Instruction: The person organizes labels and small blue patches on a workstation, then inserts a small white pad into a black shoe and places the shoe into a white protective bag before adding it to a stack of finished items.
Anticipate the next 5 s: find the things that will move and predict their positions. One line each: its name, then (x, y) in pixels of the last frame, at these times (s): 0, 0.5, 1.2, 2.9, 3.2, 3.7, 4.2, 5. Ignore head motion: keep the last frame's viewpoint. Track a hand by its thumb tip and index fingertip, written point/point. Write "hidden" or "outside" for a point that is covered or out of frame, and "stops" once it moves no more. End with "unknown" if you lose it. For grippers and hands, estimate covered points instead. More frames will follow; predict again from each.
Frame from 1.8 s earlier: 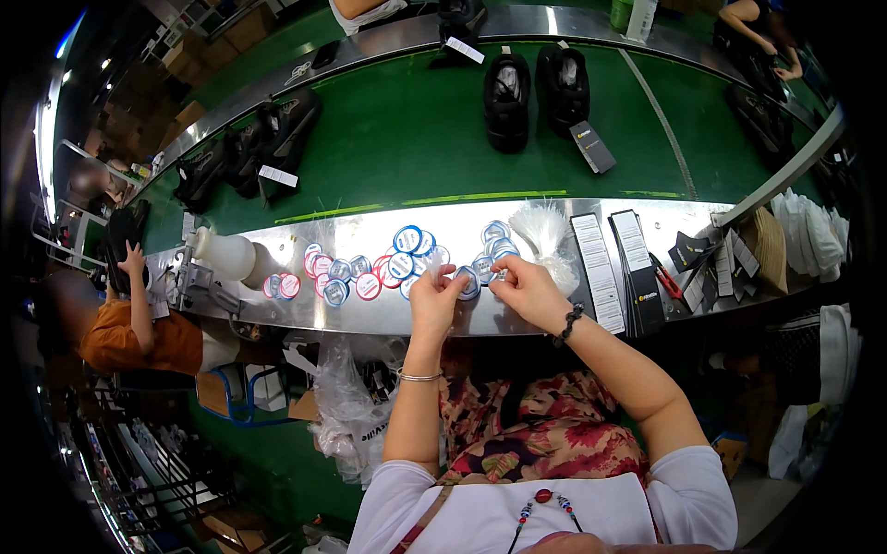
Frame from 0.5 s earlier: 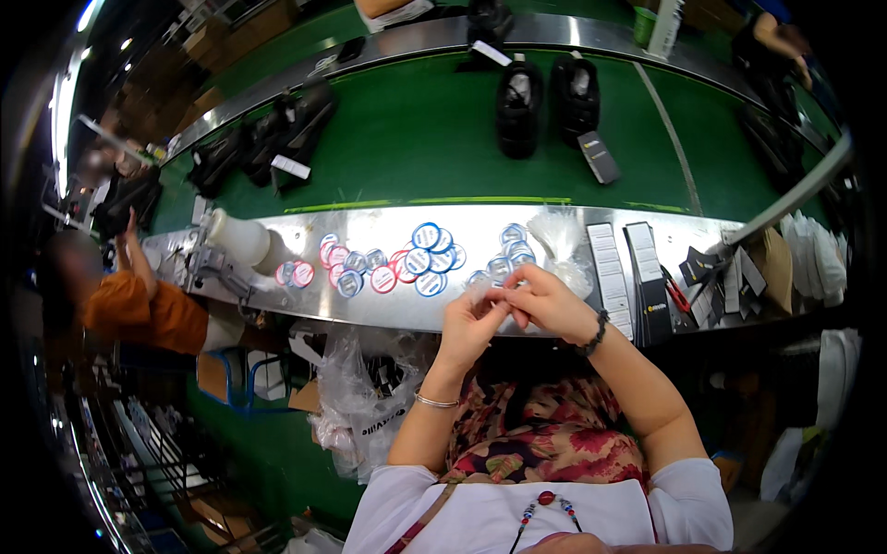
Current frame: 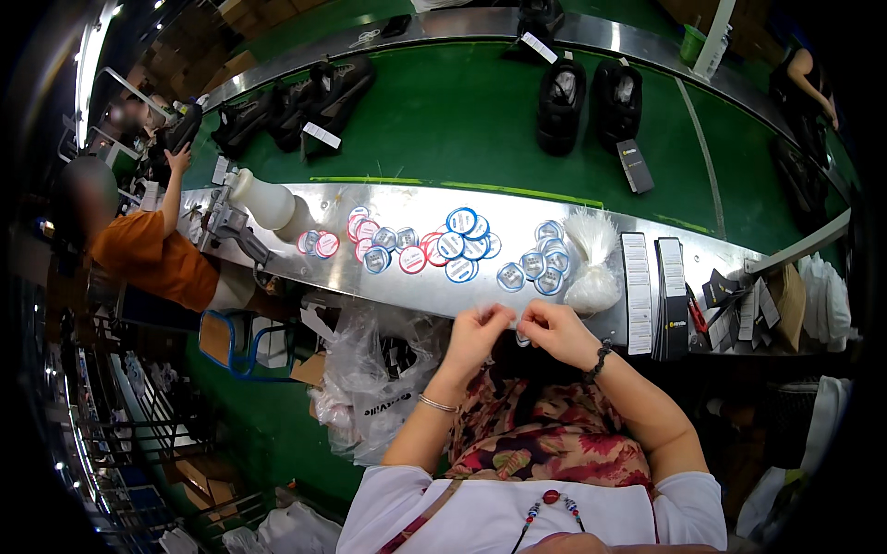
bunch of clear plastic tag fasteners: (484, 313) (419, 235) (461, 272) (424, 248) (410, 257) (434, 276) (443, 282) (420, 284)
round blue-grey tag: (523, 337) (528, 333) (513, 299) hidden hidden hidden hidden hidden
round white tag with blue rim: (450, 245) (449, 252) (498, 280) (506, 314) (504, 314) (500, 301) (497, 303) (457, 302)
round white tag with red rim: (437, 252) (437, 252) (437, 252) (440, 263) (434, 265) (471, 274) (475, 275) (453, 287)
left hand: (509, 310)/(514, 317) (448, 250)/(433, 248) (495, 278)/(498, 269) (440, 264)/(425, 259) (439, 262)/(438, 261) (469, 272)/(471, 276) (475, 276)/(478, 275) (457, 281)/(464, 276)
right hand: (521, 327)/(531, 329) (526, 321)/(534, 325) (510, 279)/(514, 288) (508, 309)/(516, 311) (503, 301)/(510, 305) (500, 283)/(507, 289) (502, 283)/(508, 288) (468, 284)/(469, 279)

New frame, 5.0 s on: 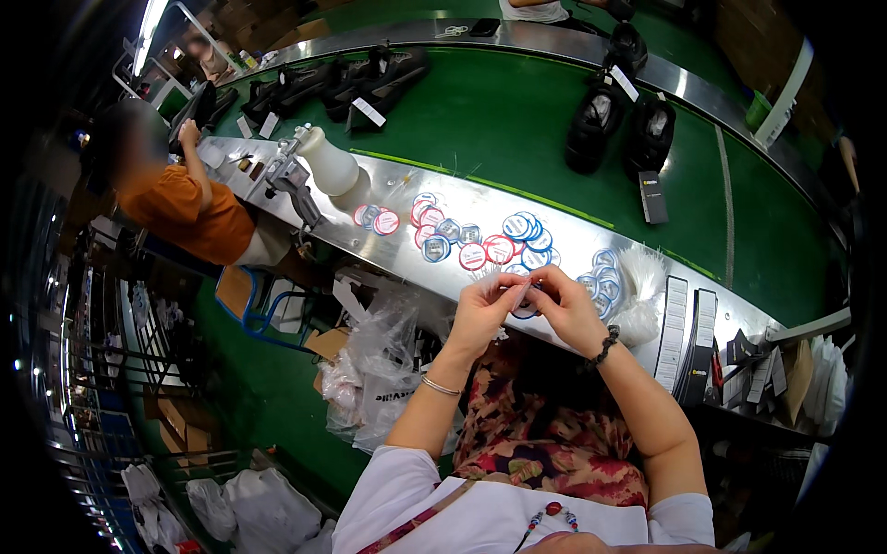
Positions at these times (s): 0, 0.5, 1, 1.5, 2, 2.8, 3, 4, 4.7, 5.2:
bunch of clear plastic tag fasteners: (486, 281) (362, 238) (378, 172) (444, 221) (551, 318) (534, 282) (532, 283) (568, 294) (569, 302) (566, 302)
round white tag with red rim: (517, 291) (424, 275) (389, 223) hidden hidden hidden hidden hidden hidden hidden
left hand: (524, 287)/(530, 283) (397, 238)/(399, 234) (386, 180)/(379, 187) (455, 223)/(470, 229) (568, 313)/(577, 322) (551, 285)/(559, 296) (551, 290)/(556, 300) (588, 306)/(584, 312) stops
right hand: (530, 292)/(531, 287) (470, 276)/(462, 265) (526, 274)/(518, 275) (549, 275)/(540, 275) (588, 304)/(585, 304) (584, 290)/(595, 284) (585, 290)/(596, 285) (593, 310)/(590, 307) (588, 304)/(587, 304) (588, 302)/(585, 305)

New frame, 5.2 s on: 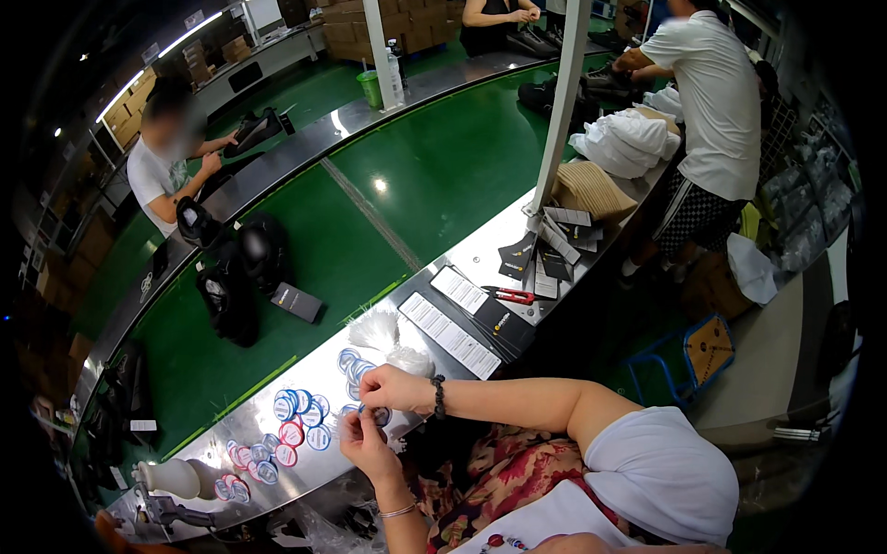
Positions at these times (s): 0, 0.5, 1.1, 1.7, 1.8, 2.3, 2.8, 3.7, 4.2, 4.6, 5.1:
bunch of clear plastic tag fasteners: (351, 422) (350, 423) (343, 421) (354, 413) (355, 417) (363, 419) (369, 418) (378, 430) (376, 440) (345, 450) (300, 444)
round blue-grey tag: (380, 415) (379, 416) (369, 412) (378, 406) (376, 405) (377, 408) (374, 401) (389, 417) (413, 437) (401, 440) (395, 436)
left hand: (363, 412)/(368, 413) (363, 412)/(367, 411) (358, 408)/(363, 405) (372, 400)/(371, 396) (371, 401)/(371, 397) (375, 405)/(376, 401) (379, 408)/(376, 405) (392, 419)/(390, 414) (398, 425)/(403, 424) (356, 433)/(364, 437) (324, 442)/(312, 448)
right hand: (364, 403)/(365, 406) (367, 406)/(368, 404) (372, 398)/(372, 394) (390, 392)/(386, 386) (386, 395)/(386, 392) (382, 393)/(385, 389) (385, 395)/(389, 392) (394, 406)/(392, 401) (407, 422)/(403, 419) (392, 433)/(401, 431) (388, 432)/(396, 430)

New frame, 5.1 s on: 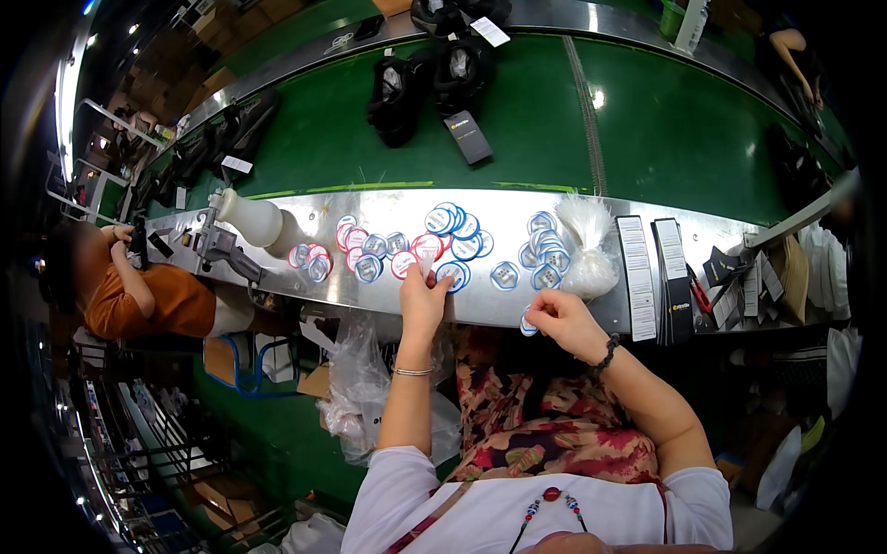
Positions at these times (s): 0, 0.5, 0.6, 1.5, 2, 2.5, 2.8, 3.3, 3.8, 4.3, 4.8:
bunch of clear plastic tag fasteners: (423, 263) (453, 285) (455, 287) (424, 275) (396, 243) (423, 267) (426, 272) (421, 282) (321, 287) (287, 213) (449, 280)
round blue-grey tag: (529, 324) hidden hidden hidden hidden hidden hidden hidden hidden hidden (302, 255)
round white tag with blue rim: (450, 276) (485, 281) (487, 283) (489, 313) (495, 313) (485, 299) (489, 302) (482, 299) hidden hidden hidden
round white tag with red rim: (427, 247) (427, 247) (427, 247) (427, 247) (421, 248) (454, 255) (458, 256) (460, 276) hidden hidden hidden
left hand: (448, 277)/(431, 275) (483, 285)/(482, 281) (486, 286)/(485, 281) (446, 270)/(447, 272) (422, 251)/(414, 255) (454, 257)/(455, 262) (458, 263)/(462, 263) (446, 272)/(459, 267) (353, 281)/(355, 280) (299, 217)/(300, 219) (459, 268)/(472, 276)
right hand: (528, 316)/(533, 319) (497, 287)/(501, 291) (499, 284)/(504, 289) (482, 300)/(488, 301) (488, 297)/(496, 299) (478, 275)/(483, 280) (483, 274)/(490, 280) (475, 279)/(482, 280) (419, 291)/(418, 260) (470, 280)/(468, 276) (521, 290)/(514, 291)

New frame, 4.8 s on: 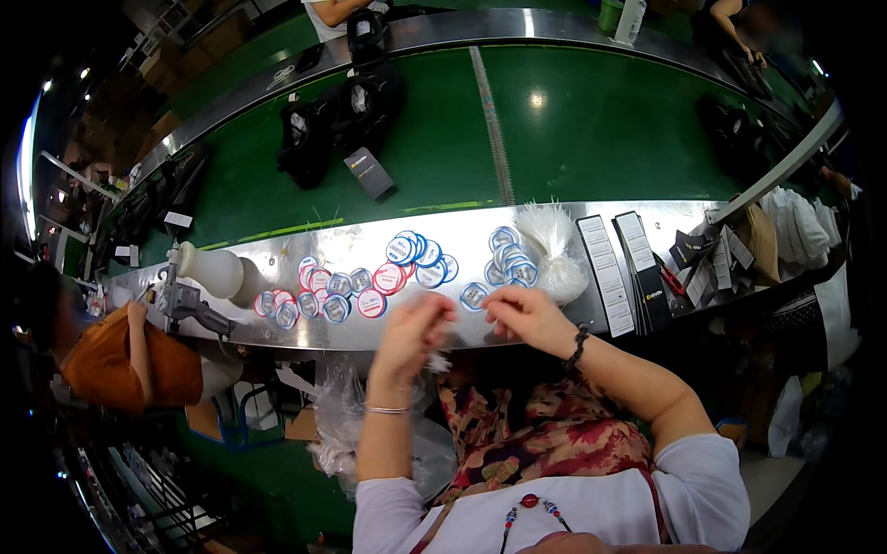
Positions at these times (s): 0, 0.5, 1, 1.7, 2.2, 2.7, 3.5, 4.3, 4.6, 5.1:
bunch of clear plastic tag fasteners: (420, 310) (507, 310) (555, 302) (617, 262) (635, 271) (642, 281) (633, 272) (624, 307) (611, 278) (605, 267)
long black hang tag with white label: (640, 269) (640, 269) (642, 269) (651, 265) (654, 272) (662, 300) (655, 310) (637, 334) (630, 319) (630, 301)
left hand: (427, 297)/(441, 302) (527, 303)/(537, 313) (574, 299)/(582, 309) (643, 281)/(634, 257) (652, 297)/(656, 260) (650, 283)/(649, 271) (654, 285)/(652, 284) (637, 312)/(634, 308) (634, 288)/(634, 286) (628, 275)/(628, 272)
right hand: (493, 309)/(486, 310) (551, 304)/(547, 301) (656, 274)/(663, 274) (668, 283)/(669, 290) (670, 292)/(677, 262) (677, 288)/(679, 283) (667, 283)/(664, 279) (648, 307)/(645, 306) (681, 249)/(681, 244) (681, 255)/(677, 247)

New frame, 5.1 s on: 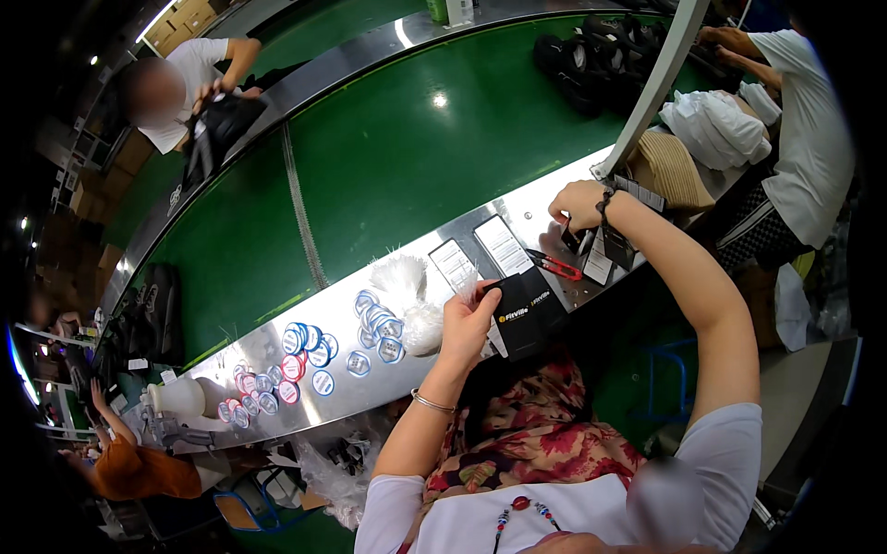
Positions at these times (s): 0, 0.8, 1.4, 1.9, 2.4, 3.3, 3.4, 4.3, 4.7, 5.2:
bunch of clear plastic tag fasteners: (470, 294) (441, 309) (437, 310) (440, 308) (451, 308) (419, 316) (418, 316) (449, 315) stops
long black hang tag with white label: (514, 314) (493, 318) (484, 324) (487, 319) (484, 321) (470, 327) (469, 327) (484, 337) (490, 336) (484, 331)
small black tag: (571, 233) (518, 289) (501, 295) (501, 295) (501, 295) (501, 295) (501, 295) hidden hidden hidden
red thread snips: (557, 266) (549, 262) (543, 260) (529, 336) (513, 342) (532, 249) (539, 257) stops
left hand: (498, 292)/(501, 287) (471, 298)/(473, 295) (465, 303)/(467, 299) (474, 301)/(471, 297) (476, 306)/(473, 302) (450, 309)/(449, 304) (449, 308)/(448, 305) (472, 311)/(477, 304) (476, 313)/(480, 306) (470, 310)/(468, 302)
right hand: (575, 230)/(568, 223) (528, 287)/(534, 287) (551, 258)/(556, 256) (519, 300)/(521, 307) (497, 320)/(499, 332) (539, 252)/(548, 247) (526, 263)/(537, 253) (489, 306)/(497, 298) (487, 303)/(494, 296) (494, 313)/(497, 309)

